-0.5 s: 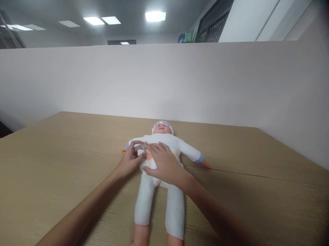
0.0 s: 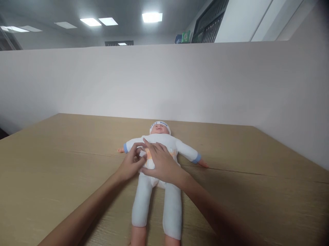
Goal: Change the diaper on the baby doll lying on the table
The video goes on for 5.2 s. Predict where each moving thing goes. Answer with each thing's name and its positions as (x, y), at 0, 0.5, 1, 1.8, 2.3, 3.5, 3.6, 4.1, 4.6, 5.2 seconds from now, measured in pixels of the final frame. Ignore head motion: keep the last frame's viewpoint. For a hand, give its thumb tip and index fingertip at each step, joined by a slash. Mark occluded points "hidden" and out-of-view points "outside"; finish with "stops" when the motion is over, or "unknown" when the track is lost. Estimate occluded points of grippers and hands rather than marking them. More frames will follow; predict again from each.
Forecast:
left hand: (147, 154)/(147, 146) (148, 152)/(148, 144) (146, 150)/(150, 145) (153, 155)/(148, 146) (154, 157)/(148, 144) (146, 170)/(154, 157) (146, 170)/(153, 156) (135, 157)/(139, 155) (143, 158)/(149, 155) (144, 159)/(147, 147)
right hand: (141, 168)/(142, 138) (142, 168)/(142, 137) (142, 168)/(142, 138) (153, 151)/(144, 141) (153, 152)/(146, 144) (172, 174)/(169, 156) (174, 173)/(171, 156) (185, 163)/(182, 159) (179, 162)/(172, 154) (178, 160)/(173, 150)

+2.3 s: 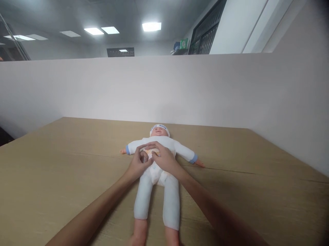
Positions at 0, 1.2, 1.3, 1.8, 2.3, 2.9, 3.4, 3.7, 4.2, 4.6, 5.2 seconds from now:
left hand: (154, 158)/(148, 146) (147, 169)/(154, 157) (147, 169)/(153, 157) (137, 157)/(141, 156) (144, 159)/(150, 156) (145, 160)/(147, 149) (142, 158)/(144, 149) (155, 186)/(151, 180) (149, 190)/(153, 185) (152, 188)/(155, 186) (158, 182)/(158, 186)
right hand: (153, 153)/(147, 146) (171, 172)/(168, 156) (172, 172)/(169, 156) (183, 163)/(181, 160) (177, 162)/(171, 155) (176, 160)/(172, 151) (183, 161)/(179, 153) (163, 201)/(158, 200) (176, 193)/(172, 188) (174, 191)/(168, 180) (174, 188)/(169, 186)

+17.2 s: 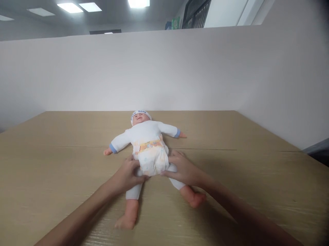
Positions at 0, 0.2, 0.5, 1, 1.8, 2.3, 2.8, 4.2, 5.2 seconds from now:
left hand: (147, 176)/(150, 170) (148, 177)/(150, 175) (147, 176)/(152, 174) (146, 176)/(151, 168) (145, 161)/(142, 175) (143, 157)/(143, 172) (140, 154)/(147, 160) (150, 169)/(150, 168) (150, 168)/(150, 165)
right hand: (160, 173)/(161, 169) (161, 175)/(164, 173) (161, 172)/(164, 173) (162, 171)/(161, 170) (161, 159)/(165, 171) (163, 154)/(165, 170) (162, 154)/(161, 165) (160, 169)/(156, 164) (158, 173)/(156, 168)

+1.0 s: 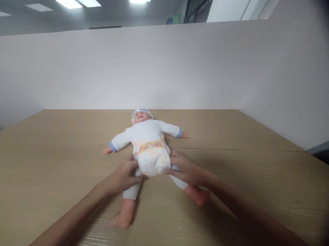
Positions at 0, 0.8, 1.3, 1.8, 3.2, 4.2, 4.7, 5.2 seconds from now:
left hand: (146, 177)/(152, 168) (146, 161)/(143, 175) (144, 157)/(143, 172) (140, 154)/(147, 160) (151, 169)/(151, 168) (151, 169)/(151, 165) (149, 177)/(152, 163) (148, 176)/(151, 164)
right hand: (162, 172)/(162, 170) (162, 159)/(166, 171) (164, 154)/(166, 170) (163, 154)/(162, 165) (161, 169)/(157, 164) (159, 174)/(157, 168) (160, 173)/(156, 165) (159, 172)/(155, 164)

